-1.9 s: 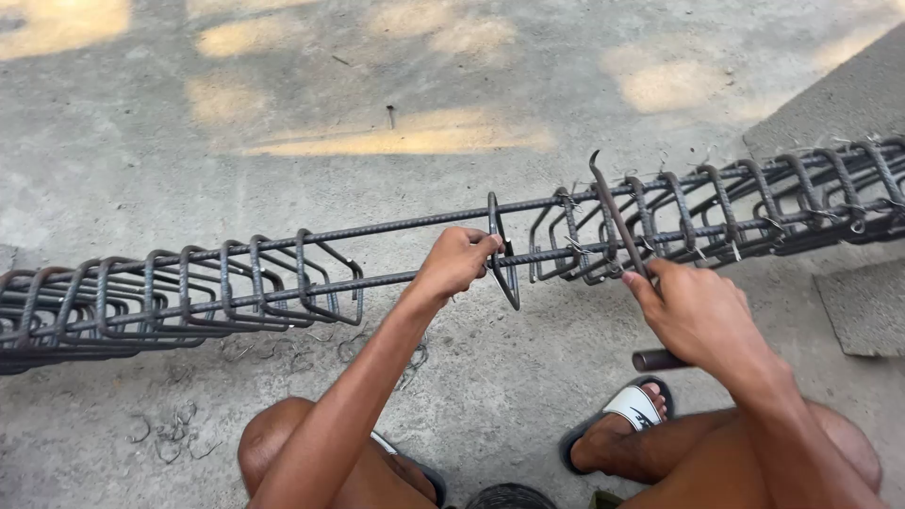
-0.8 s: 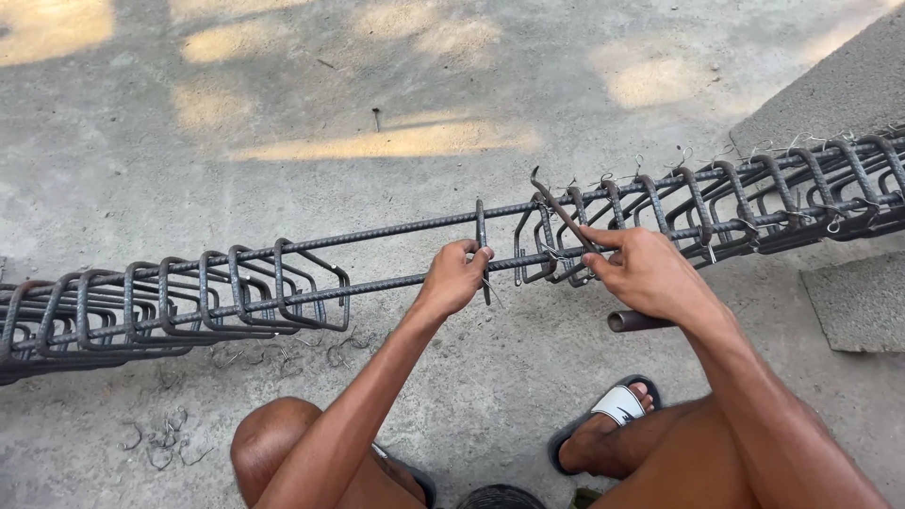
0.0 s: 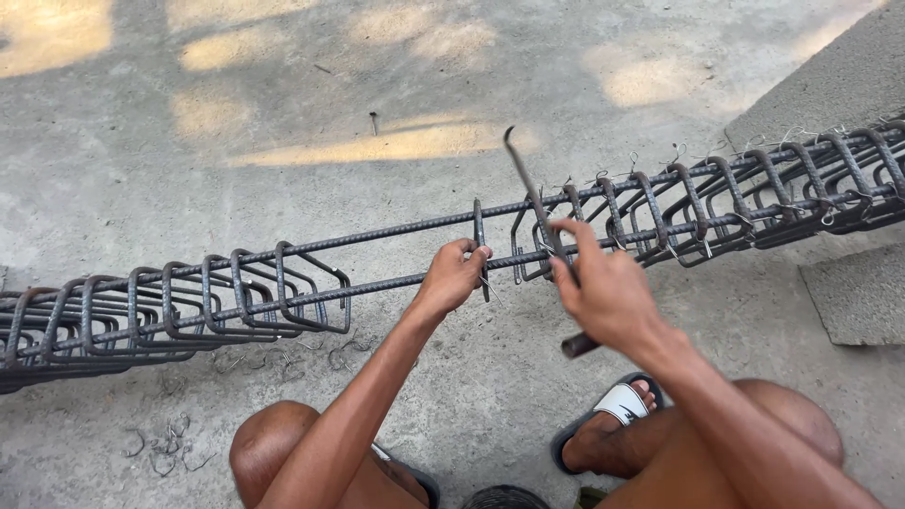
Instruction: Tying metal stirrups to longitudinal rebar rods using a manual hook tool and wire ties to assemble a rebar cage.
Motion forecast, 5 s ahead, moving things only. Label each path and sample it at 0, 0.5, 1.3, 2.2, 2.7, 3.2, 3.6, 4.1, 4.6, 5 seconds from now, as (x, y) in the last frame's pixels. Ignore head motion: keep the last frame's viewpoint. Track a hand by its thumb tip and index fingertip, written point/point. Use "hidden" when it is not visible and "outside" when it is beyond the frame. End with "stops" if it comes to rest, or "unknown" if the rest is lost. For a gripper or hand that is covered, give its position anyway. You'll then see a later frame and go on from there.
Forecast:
T-handled metal hook tool: (547, 233) (535, 277) (545, 272) (543, 271) (570, 252) (578, 248) stops
right hand: (557, 265)/(554, 227) (539, 310)/(538, 279) (554, 302)/(549, 275) (544, 300)/(543, 272) (569, 284)/(570, 256) (572, 272)/(572, 242) (589, 270)/(577, 238) (586, 267)/(571, 239) stops

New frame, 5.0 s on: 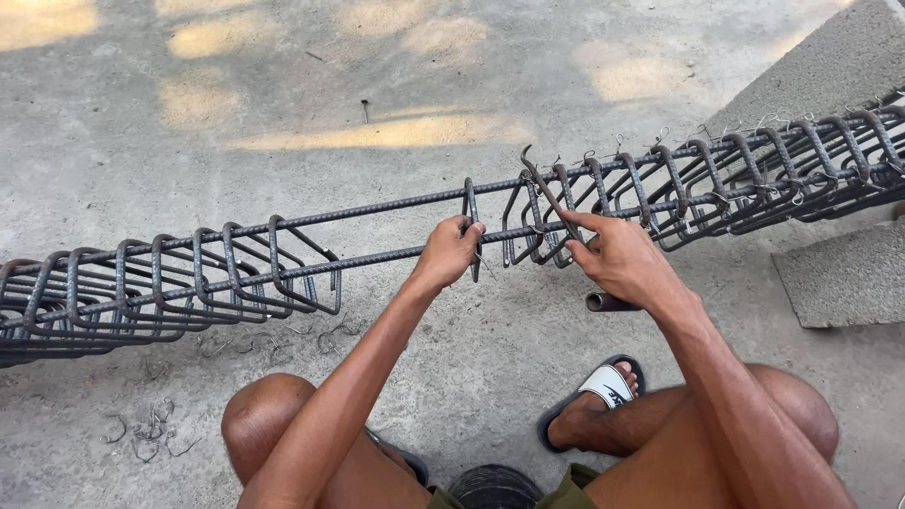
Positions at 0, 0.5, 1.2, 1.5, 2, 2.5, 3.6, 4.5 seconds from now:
T-handled metal hook tool: (570, 226) (576, 216) (579, 215) (578, 215) (588, 210) (594, 218) (615, 210) (620, 205)
left hand: (480, 229)/(481, 236) (479, 228)/(483, 237) (491, 228)/(495, 236) (493, 227)/(497, 236) (495, 228)/(498, 235) (488, 233)/(490, 241) (494, 256)/(463, 202) (505, 265)/(475, 186)
right hand: (574, 251)/(560, 219) (579, 244)/(571, 210) (579, 241)/(574, 206) (579, 241)/(576, 209) (585, 239)/(584, 205) (597, 244)/(591, 211) (617, 241)/(614, 213) (620, 234)/(617, 210)

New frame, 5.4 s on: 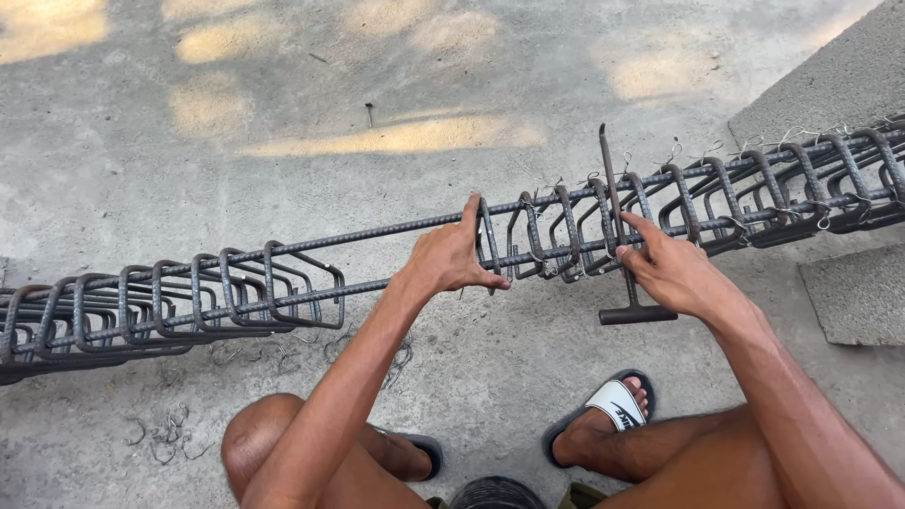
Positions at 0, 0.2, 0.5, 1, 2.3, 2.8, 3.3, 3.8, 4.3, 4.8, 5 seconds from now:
T-handled metal hook tool: (619, 226) (622, 226) (625, 212) (651, 192) (621, 193) stops
thin tie wire: hidden hidden hidden hidden (542, 243) (555, 238) (565, 262) (574, 273) (576, 281) (566, 291) (558, 291)
left hand: (513, 287)/(478, 200) (499, 272)/(473, 211) (480, 204)/(462, 204) (470, 210)/(460, 207) (534, 217)/(543, 231) (536, 211)/(529, 257) (556, 247)/(536, 289) (564, 272)/(531, 310) (576, 283)/(525, 308) (554, 293)/(525, 321) (539, 291)/(524, 326)
right hand: (624, 254)/(622, 221) (633, 252)/(629, 222) (633, 254)/(631, 223) (648, 222)/(653, 205) (550, 249)/(537, 271) (577, 230)/(556, 286) (572, 249)/(608, 303) (581, 272)/(631, 306) (581, 273)/(633, 323) (575, 288)/(633, 326) (561, 290)/(577, 328)

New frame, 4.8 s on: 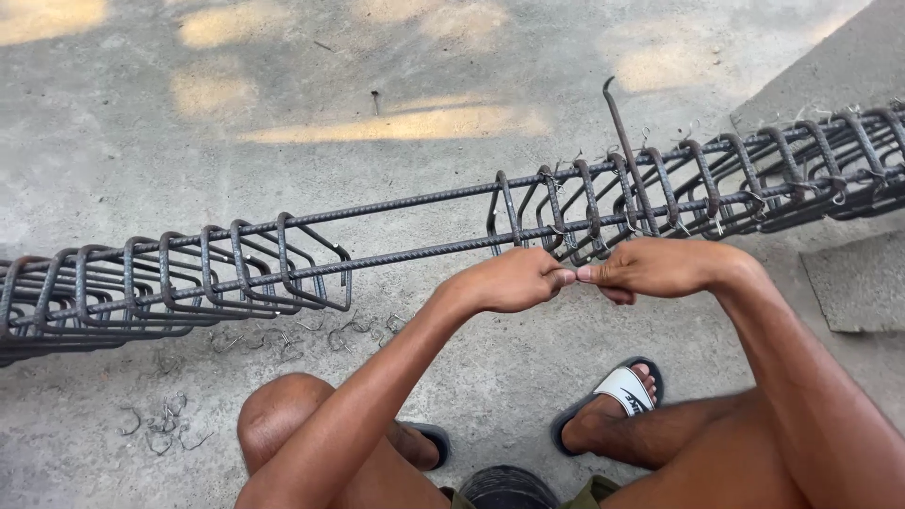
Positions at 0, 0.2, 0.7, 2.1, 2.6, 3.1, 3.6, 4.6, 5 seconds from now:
thin tie wire: (575, 273) (568, 272) (554, 245) (576, 265) (581, 295) (547, 269) (539, 285) (585, 378) (564, 331)
left hand: (563, 275)/(535, 302) (551, 271)/(534, 306) (542, 239)/(543, 247) (565, 253)/(521, 274) (568, 288)/(529, 313) (537, 257)/(507, 281) (526, 276)/(510, 307) (564, 368)/(565, 407) (547, 323)/(551, 366)
right hand: (584, 269)/(640, 306) (571, 270)/(586, 310) (567, 261)/(579, 278) (617, 281)/(600, 274) (641, 294)/(606, 295) (565, 276)/(568, 273) (559, 289)/(564, 291) (624, 384)/(614, 381) (604, 332)/(592, 333)

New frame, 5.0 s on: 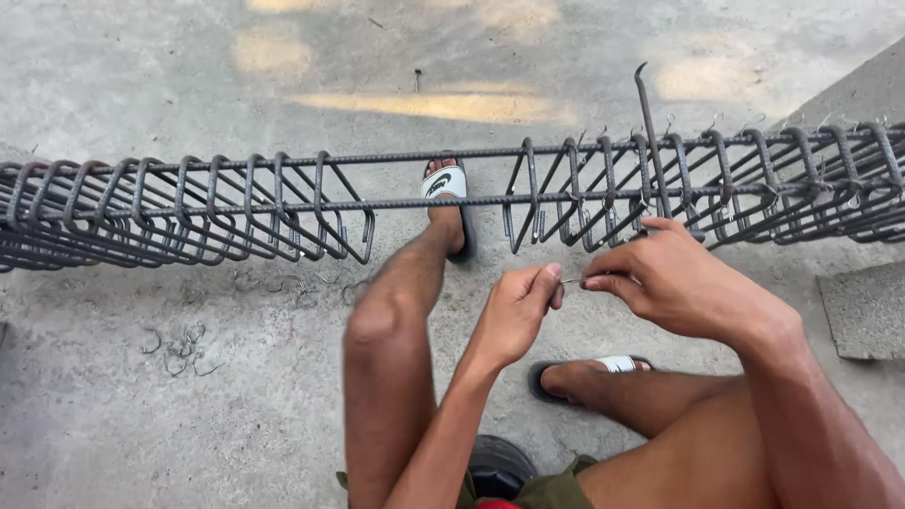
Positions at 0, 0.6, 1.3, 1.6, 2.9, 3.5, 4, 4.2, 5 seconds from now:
thin tie wire: (570, 281) (578, 198) (602, 182) (617, 165) (610, 198) (616, 203) (605, 231) (603, 238) (611, 173)
left hand: (554, 268)/(553, 312) (571, 175)/(554, 209) (593, 164)/(578, 197) (601, 156)/(595, 192) (598, 191)/(599, 223) (597, 196)/(607, 230) (594, 230)/(582, 264) (593, 242)/(582, 274) (603, 152)/(622, 153)
right hand: (608, 286)/(596, 289) (600, 211)/(602, 213) (616, 182)/(625, 187) (628, 165)/(641, 168) (624, 197)/(635, 199) (658, 192)/(642, 196) (658, 208)/(636, 215) (651, 215)/(630, 221) (624, 192)/(614, 201)

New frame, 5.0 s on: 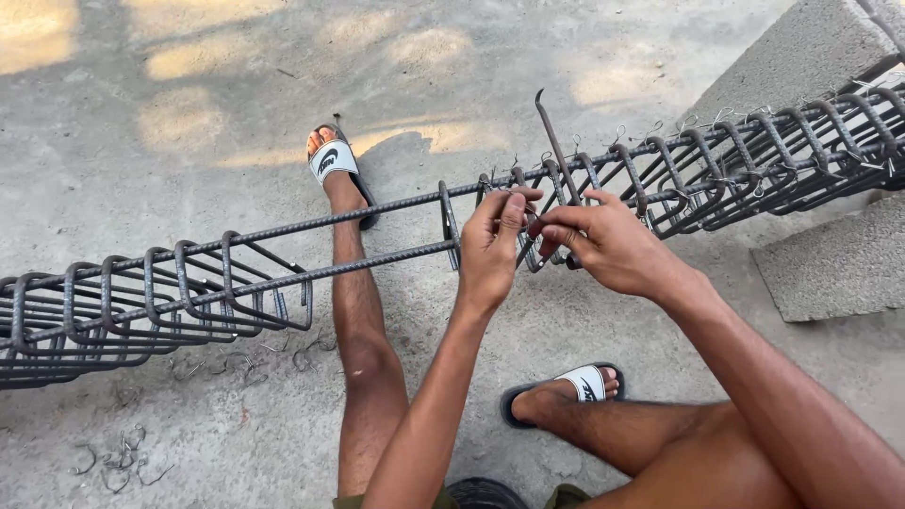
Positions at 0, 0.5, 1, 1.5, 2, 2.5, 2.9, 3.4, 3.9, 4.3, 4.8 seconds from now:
thin tie wire: (532, 215) (513, 206) (512, 188) (522, 188) (548, 215) (531, 181) (535, 189) (550, 177) (549, 192) (492, 142) (490, 144)
left hand: (519, 198)/(539, 195) (509, 191)/(507, 191) (501, 187)/(488, 219) (512, 186)/(506, 199) (538, 194)/(533, 212) (505, 175)/(520, 174) (525, 185)/(511, 196) (542, 174)/(521, 190) (546, 188)/(526, 198) (468, 139)/(452, 163) (465, 141)/(451, 161)
right hand: (549, 232)/(541, 241) (540, 229)/(533, 234) (525, 195)/(541, 201) (535, 200)/(547, 201) (567, 235)/(574, 232) (546, 197)/(552, 193) (543, 199)/(551, 196) (553, 184)/(560, 184) (552, 197)/(559, 201) (611, 240)/(615, 215) (588, 234)/(591, 202)

